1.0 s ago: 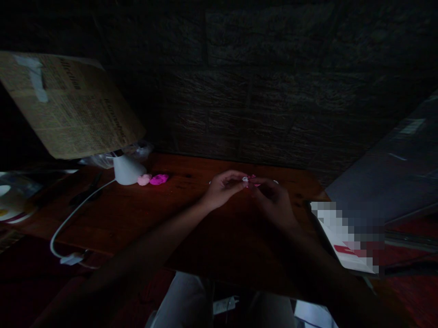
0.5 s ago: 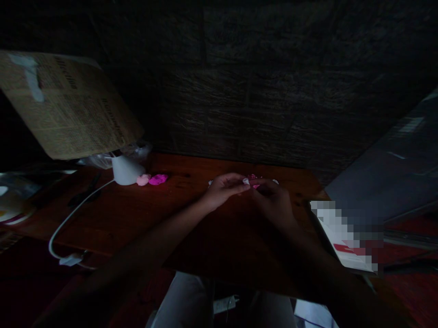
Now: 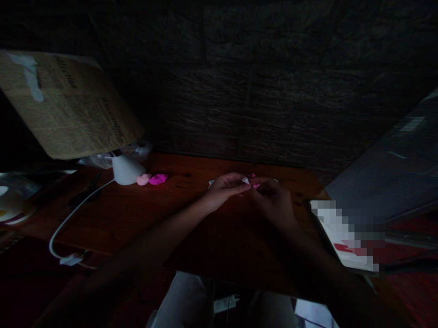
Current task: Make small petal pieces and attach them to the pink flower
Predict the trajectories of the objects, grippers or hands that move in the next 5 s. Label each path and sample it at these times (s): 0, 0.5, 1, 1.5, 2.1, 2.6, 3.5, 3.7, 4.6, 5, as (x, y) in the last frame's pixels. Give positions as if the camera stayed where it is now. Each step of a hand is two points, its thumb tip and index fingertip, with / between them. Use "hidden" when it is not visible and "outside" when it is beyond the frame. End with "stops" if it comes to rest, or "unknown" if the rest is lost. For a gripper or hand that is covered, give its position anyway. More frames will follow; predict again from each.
small pale clay flower bud: (246, 181) (245, 181) (243, 183) (245, 182) (246, 183) (245, 185) (245, 184) (241, 193) (238, 209) (238, 209)
pale clay lump: (211, 183) (211, 183) (211, 183) (211, 183) (211, 183) (211, 183) (221, 180) (222, 183) (234, 187) (233, 187)
left hand: (251, 188)/(248, 183) (251, 189)/(248, 183) (252, 189)/(247, 186) (246, 187)/(245, 177) (245, 186)/(244, 183) (244, 187)/(244, 186) (231, 185)/(231, 179) (225, 190)/(226, 185) (239, 192)/(243, 184) (242, 192)/(245, 186)
right hand: (249, 187)/(248, 183) (248, 188)/(249, 182) (246, 189)/(249, 180) (248, 186)/(250, 179) (248, 188)/(249, 180) (248, 188)/(248, 181) (246, 189)/(248, 181) (242, 198)/(245, 196) (243, 191)/(241, 191) (245, 191)/(241, 192)

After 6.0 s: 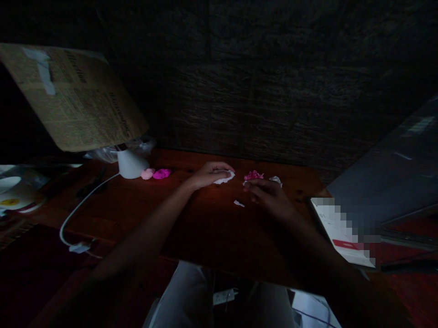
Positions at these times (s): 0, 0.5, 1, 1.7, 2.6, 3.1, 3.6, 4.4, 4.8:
small pale clay petal: (244, 183) (244, 182) (244, 183) (246, 182) (246, 183) (248, 183) (251, 179) stops
left hand: (230, 176)/(232, 173) (240, 182)/(245, 178) (246, 189)/(247, 183) (249, 186)/(247, 185) (248, 186)/(249, 185) (248, 187)/(253, 183) (241, 173)/(245, 171) stops
right hand: (247, 185)/(243, 188) (246, 186)/(243, 183) (248, 187)/(247, 185) (251, 185)/(250, 185) (248, 187)/(248, 185) (248, 185)/(249, 183) (250, 181)/(252, 180) (253, 176)/(254, 175) (250, 183)/(250, 177)

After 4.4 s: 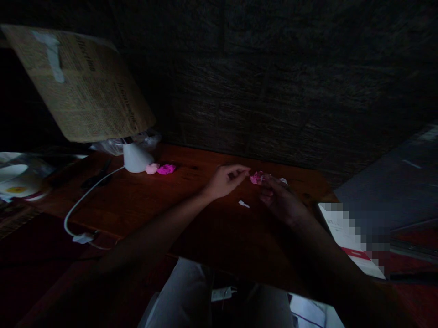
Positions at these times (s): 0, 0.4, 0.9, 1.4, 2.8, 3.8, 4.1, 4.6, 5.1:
left hand: (248, 174)/(252, 172) (248, 174)/(252, 173) (249, 175)/(253, 173) (252, 180)/(257, 178) (253, 182)/(256, 177) (253, 181)/(255, 176) (252, 179)/(254, 174) (257, 178)/(258, 182) (257, 183)/(257, 181)
right hand: (262, 177)/(263, 176) (258, 184)/(259, 178) (258, 182)/(257, 179) (257, 184)/(259, 186) (257, 179)/(256, 187) (258, 180)/(258, 179) (258, 180)/(259, 181) (253, 183)/(252, 185) (253, 185)/(251, 184)

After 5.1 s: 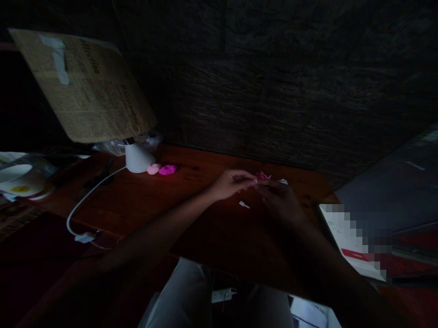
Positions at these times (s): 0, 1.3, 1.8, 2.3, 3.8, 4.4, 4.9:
small pale clay flower bud: (244, 204) (244, 204) (244, 204) (244, 204) (248, 183) (250, 179) (250, 178)
small pale clay petal: (256, 180) (258, 179) (258, 180) (254, 176) (266, 179) stops
right hand: (253, 185)/(252, 185) (254, 183)/(251, 185) (256, 182)/(253, 189) (257, 181)/(255, 179) (262, 179)/(264, 174) stops

